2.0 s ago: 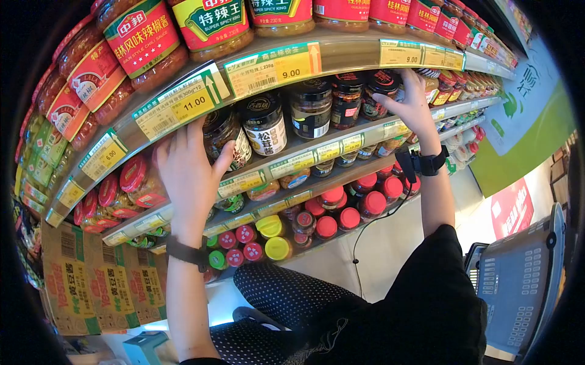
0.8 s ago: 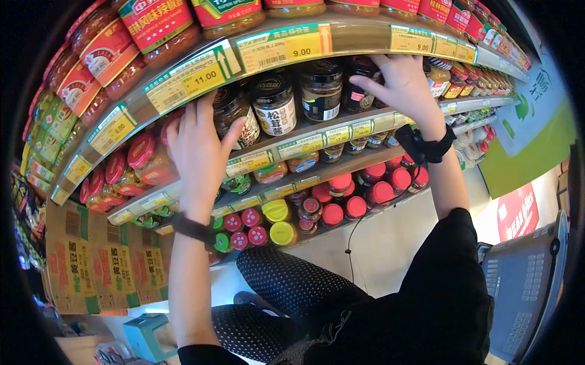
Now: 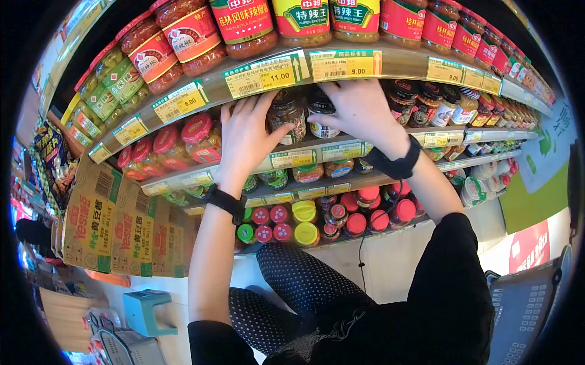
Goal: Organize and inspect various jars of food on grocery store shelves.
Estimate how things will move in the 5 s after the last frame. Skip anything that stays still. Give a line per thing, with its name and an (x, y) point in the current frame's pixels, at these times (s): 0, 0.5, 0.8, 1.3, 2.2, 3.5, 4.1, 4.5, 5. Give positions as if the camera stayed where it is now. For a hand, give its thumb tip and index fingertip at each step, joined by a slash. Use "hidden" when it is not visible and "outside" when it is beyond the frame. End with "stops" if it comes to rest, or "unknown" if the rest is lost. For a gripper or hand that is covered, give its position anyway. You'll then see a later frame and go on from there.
left hand: (289, 124)/(273, 88) (301, 120)/(285, 89) (288, 124)/(270, 88) (255, 119)/(237, 97) (258, 120)/(247, 100) (257, 121)/(246, 98) (255, 121)/(243, 96) (293, 121)/(278, 84) (288, 120)/(272, 86)
right hand: (317, 109)/(323, 76) (334, 116)/(328, 84) (302, 121)/(288, 90) (284, 120)/(275, 85) (277, 111)/(277, 76) (272, 113)/(273, 86) (268, 109)/(280, 86) (334, 114)/(327, 79) (333, 116)/(325, 79)

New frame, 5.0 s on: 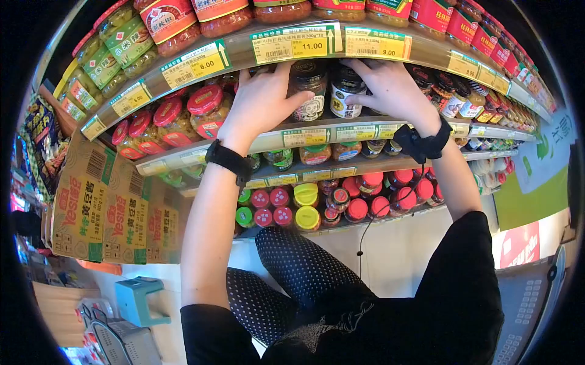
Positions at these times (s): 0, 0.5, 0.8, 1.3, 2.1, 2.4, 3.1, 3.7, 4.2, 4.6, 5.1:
green-lidded jar of dark green pickles: (253, 162) (253, 162) (253, 162) (253, 162) (253, 162) (243, 159) (250, 174) (253, 176) (254, 177) (256, 178) (241, 195)
left hand: (308, 95)/(292, 59) (301, 97)/(282, 56) (265, 99)/(249, 69) (187, 177)/(166, 159) (204, 184)/(195, 179) (225, 182)/(220, 174) (248, 189)/(230, 172) (251, 190)/(234, 173) (249, 193)/(235, 175) (251, 194)/(237, 176) (228, 223)/(225, 189)
right hand: (352, 95)/(347, 58) (387, 89)/(388, 56) (384, 89)/(384, 58) (389, 81)/(380, 61) (259, 180)/(254, 163) (233, 161)/(246, 140) (246, 191)/(248, 162) (249, 192)/(250, 167) (249, 194)/(254, 168) (247, 192)/(256, 167) (254, 191)/(243, 167)

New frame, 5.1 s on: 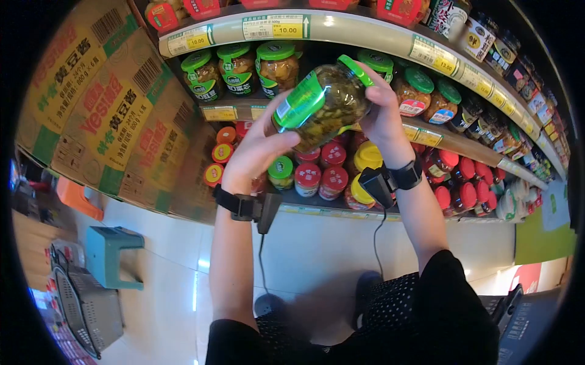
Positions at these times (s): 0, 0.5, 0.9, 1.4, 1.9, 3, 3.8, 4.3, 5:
green-lidded jar of dark green pickles: (323, 103) (329, 103) (330, 103) (261, 124) (266, 133) (225, 246) (223, 235) stops
left hand: (296, 134)/(296, 90) (339, 167)/(292, 63) (340, 168)/(289, 58) (207, 130)/(252, 107) (225, 125)/(264, 111) (211, 249)/(222, 242) (208, 243)/(218, 234) (214, 240)/(205, 230) (271, 83)/(254, 58)
right hand: (365, 89)/(341, 62) (388, 64)/(335, 49) (388, 67)/(332, 45) (260, 165)/(271, 87) (250, 180)/(253, 95) (225, 257)/(221, 230) (226, 243)/(224, 223) (247, 245)/(256, 237) (275, 68)/(298, 60)

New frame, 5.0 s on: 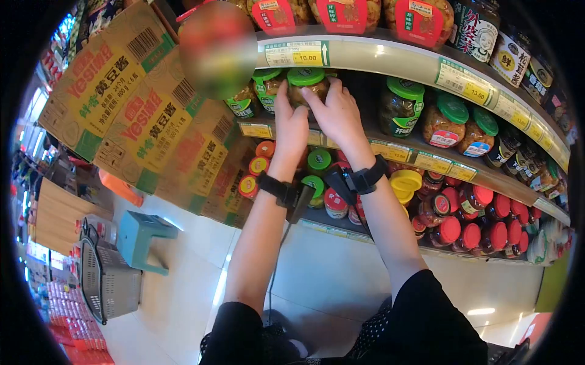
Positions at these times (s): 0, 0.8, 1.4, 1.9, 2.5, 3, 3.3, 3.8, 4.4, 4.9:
green-lidded jar of yellow pickles: (307, 89) (315, 96) (309, 112) (243, 191) (251, 268) (234, 256) (232, 250) stops
left hand: (300, 107)/(285, 80) (309, 115)/(295, 92) (316, 136)/(288, 100) (254, 212)/(227, 175) (260, 277)/(246, 263) (242, 266)/(228, 252) (240, 261)/(223, 248) (241, 224)/(233, 204) (275, 93)/(250, 76) (272, 100)/(258, 86)
right hand: (303, 93)/(329, 84) (320, 106)/(326, 81) (316, 130)/(318, 88) (255, 214)/(248, 167) (260, 275)/(255, 256) (242, 263)/(241, 246) (243, 261)/(245, 247) (267, 177)/(262, 169) (280, 94)/(290, 72) (290, 98)/(295, 82)

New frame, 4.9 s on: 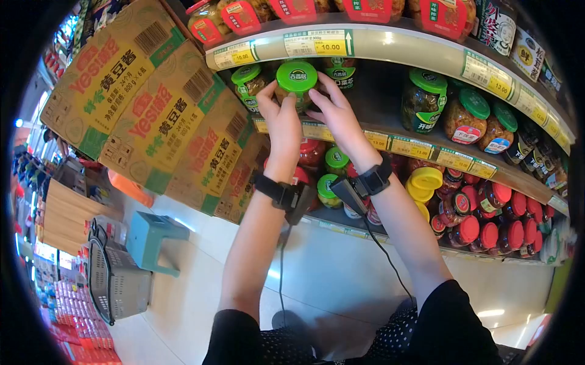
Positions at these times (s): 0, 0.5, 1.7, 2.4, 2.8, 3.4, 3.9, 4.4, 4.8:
green-lidded jar of dark green pickles: (269, 239) (269, 239) (269, 239) (269, 239) (269, 239) (269, 239) (269, 239) (277, 239) (292, 243)
green-lidded jar of yellow-brown pickles: (296, 85) (300, 102) (303, 261) (277, 269) (258, 277) (242, 271) (235, 260) stops
left hand: (290, 94)/(274, 80) (293, 115)/(277, 92) (295, 267)/(290, 249) (290, 278)/(270, 264) (273, 283)/(249, 273) (256, 273)/(234, 270) (248, 267)/(225, 263) (281, 252)/(266, 234) (286, 260)/(278, 235)
right hand: (310, 91)/(313, 75) (312, 116)/(317, 89) (305, 252)/(311, 242) (279, 268)/(278, 259) (261, 277)/(256, 266) (250, 265)/(262, 249) (260, 266)/(255, 250) (276, 249)/(270, 228) (282, 242)/(285, 231)

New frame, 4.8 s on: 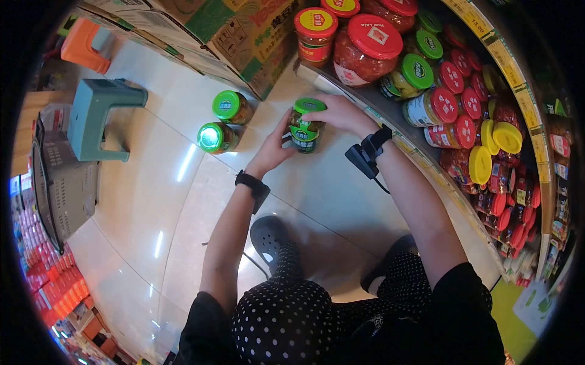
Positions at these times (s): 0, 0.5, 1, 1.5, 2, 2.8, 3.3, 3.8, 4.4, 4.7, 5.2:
green-lidded jar of dark green pickles: (307, 125) (315, 130) (326, 124) stops
green-lidded jar of yellow pickles: hidden hidden hidden hidden hidden hidden (414, 38) (264, 139) (255, 130) stops
left hand: (296, 148)/(292, 108) (314, 154)/(303, 115) (310, 146)/(303, 116) unknown
right hand: (304, 121)/(306, 105) (323, 137)/(316, 110) (346, 132)/(340, 104) unknown

